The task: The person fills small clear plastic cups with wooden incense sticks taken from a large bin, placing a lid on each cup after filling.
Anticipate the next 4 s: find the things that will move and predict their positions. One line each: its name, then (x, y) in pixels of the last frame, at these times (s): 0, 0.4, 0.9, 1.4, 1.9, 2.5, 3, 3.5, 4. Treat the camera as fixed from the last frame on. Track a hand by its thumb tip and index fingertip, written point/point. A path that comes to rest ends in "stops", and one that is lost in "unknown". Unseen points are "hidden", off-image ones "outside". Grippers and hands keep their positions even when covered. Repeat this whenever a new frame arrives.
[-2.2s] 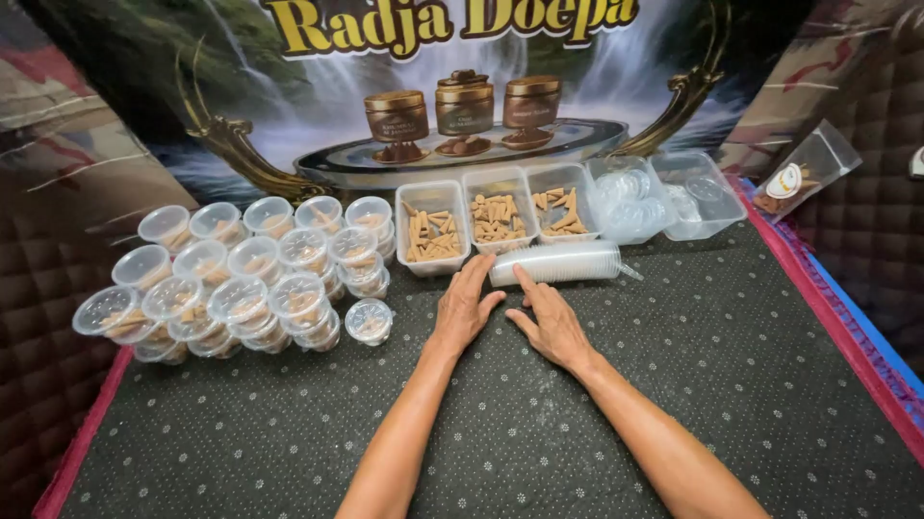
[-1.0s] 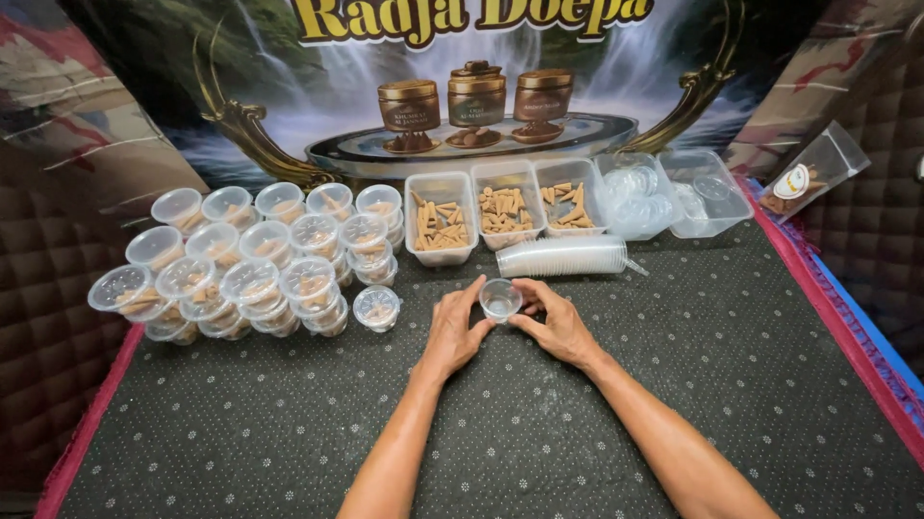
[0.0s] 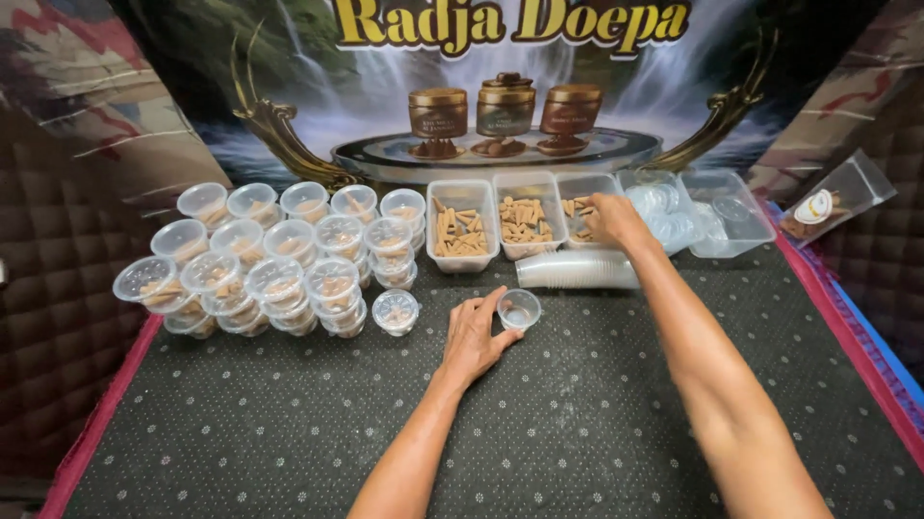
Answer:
tan incense cone: hidden hidden hidden (558, 252) (506, 324) stops
right hand: (586, 219)/(585, 204) (569, 237)/(567, 232) (584, 239)/(577, 238) (561, 259)/(551, 250) (542, 305)/(530, 286) (525, 327)/(523, 299) (533, 293)/(536, 275) (520, 221)/(518, 210) (522, 220)/(522, 212)

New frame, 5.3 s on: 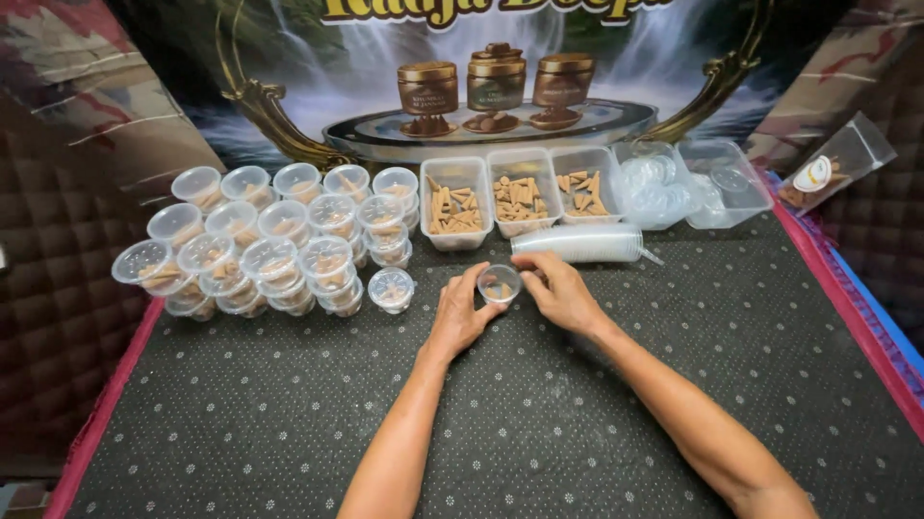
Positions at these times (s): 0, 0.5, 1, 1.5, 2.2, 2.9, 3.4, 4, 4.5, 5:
small clear plastic cup: (498, 285) (473, 302) (470, 294) stops
tan incense cone: hidden hidden hidden hidden hidden hidden hidden (450, 193) (476, 262) (468, 294)
left hand: (504, 311)/(488, 266) (493, 324)/(465, 278) (483, 319)/(456, 277) (479, 311)/(450, 272) (476, 311)/(448, 272) (476, 309)/(448, 270) (476, 311)/(449, 271) (475, 309)/(450, 268) (478, 312)/(453, 275) (477, 312)/(458, 275)
right hand: (523, 275)/(512, 259) (493, 311)/(490, 282) (491, 311)/(490, 290) (464, 220)/(460, 203) (457, 219)/(464, 216) (431, 224)/(436, 205) (429, 219)/(434, 200) (450, 207)/(447, 203) (473, 266)/(474, 259) (491, 287)/(484, 266)

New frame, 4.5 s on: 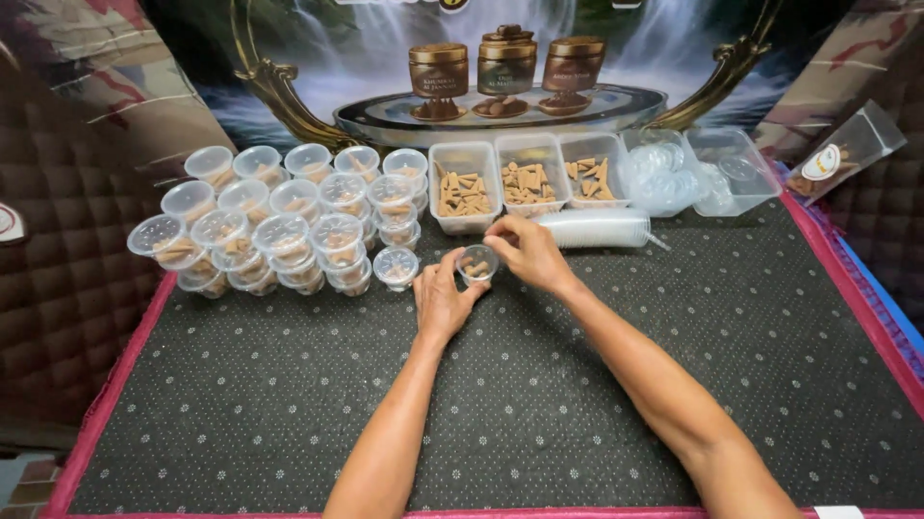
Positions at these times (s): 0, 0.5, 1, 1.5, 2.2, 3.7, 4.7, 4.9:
small clear plastic cup: (476, 265) (480, 267) (479, 267) (477, 266) (474, 264) (477, 264) (512, 264) (510, 265)
tan incense cone: (487, 238) (478, 270) (478, 270) (478, 270) hidden hidden hidden hidden
tan incense cone: hidden hidden hidden hidden hidden (477, 205) (509, 271) hidden
left hand: (487, 289)/(464, 252) (487, 288)/(468, 252) (485, 291)/(466, 252) (484, 291)/(459, 246) (486, 292)/(462, 250) (489, 293)/(469, 259) (500, 290)/(500, 249) (510, 299)/(497, 248)
right hand: (484, 242)/(484, 235) (501, 262)/(494, 242) (497, 264)/(487, 247) (494, 270)/(490, 251) (455, 187)/(450, 179) (476, 217)/(475, 210) (519, 285)/(523, 259) (518, 288)/(524, 251)

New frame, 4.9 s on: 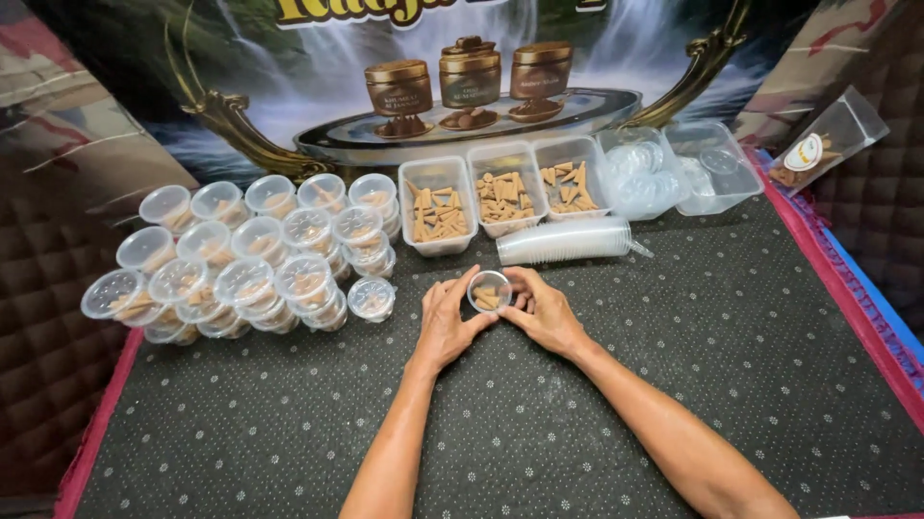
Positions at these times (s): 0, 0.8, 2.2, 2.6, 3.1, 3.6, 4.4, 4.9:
clear round plastic lid: hidden hidden (673, 166) (669, 169) (661, 159) (506, 301) (499, 319) (497, 304)
left hand: (492, 322)/(476, 269) (490, 318)/(470, 271) (488, 317)/(468, 271) (487, 318)/(468, 271) (491, 321)/(464, 265) (499, 316)/(506, 304) (498, 320)/(495, 317) (488, 306)/(488, 307)
right hand: (500, 312)/(504, 272) (520, 295)/(508, 269) (663, 166)/(669, 157) (656, 168)/(674, 167) (667, 165)/(664, 147) (508, 280)/(503, 285) (504, 324)/(502, 312) (513, 302)/(513, 298)

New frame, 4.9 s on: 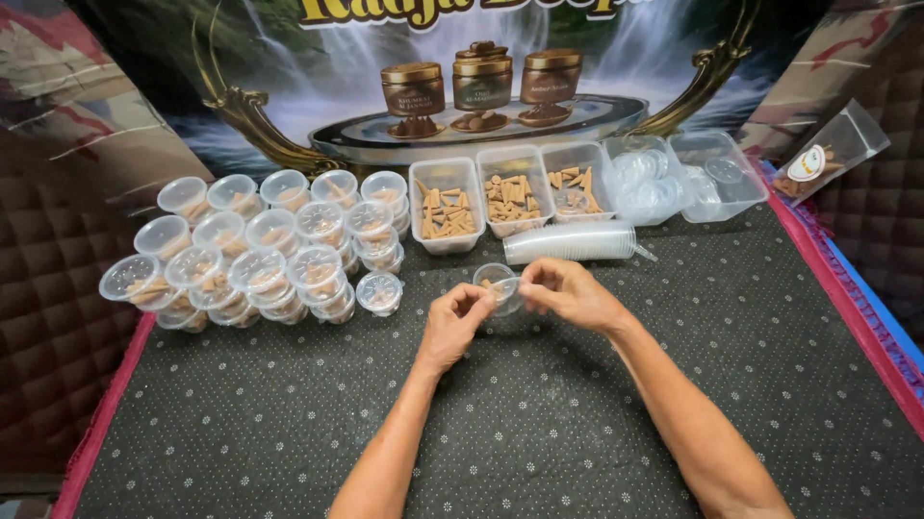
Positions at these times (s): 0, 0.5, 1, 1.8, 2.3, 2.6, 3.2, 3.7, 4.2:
right hand: (520, 295)/(520, 292) (503, 300)/(502, 297) (514, 289)/(514, 288) (508, 304)/(506, 302) (510, 297)/(509, 297) (505, 300)/(502, 300) (504, 306)/(506, 303) (511, 294)/(510, 292) (507, 303)/(506, 299)

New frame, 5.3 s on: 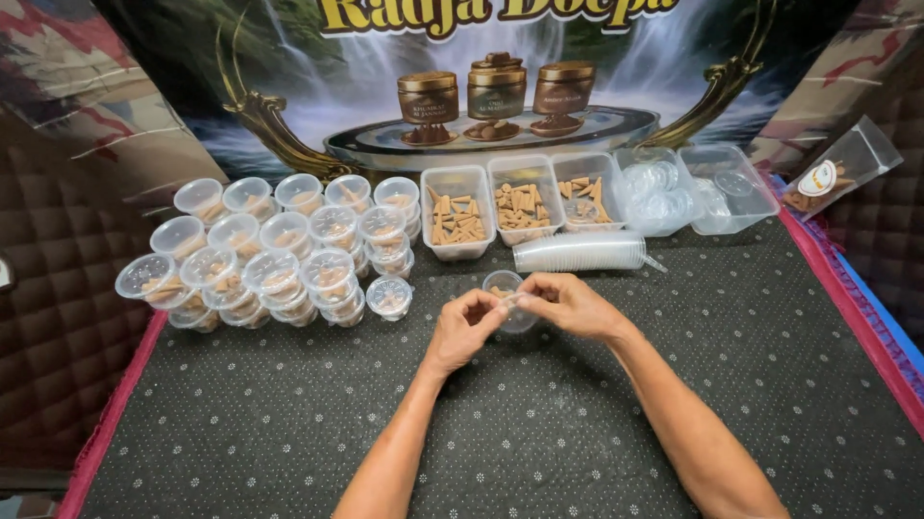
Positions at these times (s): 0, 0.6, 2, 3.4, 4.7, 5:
clear round plastic lid: (515, 313) (511, 305) (512, 311) (508, 304) (507, 299) (508, 292)
right hand: (512, 306)/(511, 307) (516, 304)/(510, 301) (510, 306)/(505, 304) (519, 296)/(515, 295) (522, 300)/(520, 298) (522, 289)/(519, 289)

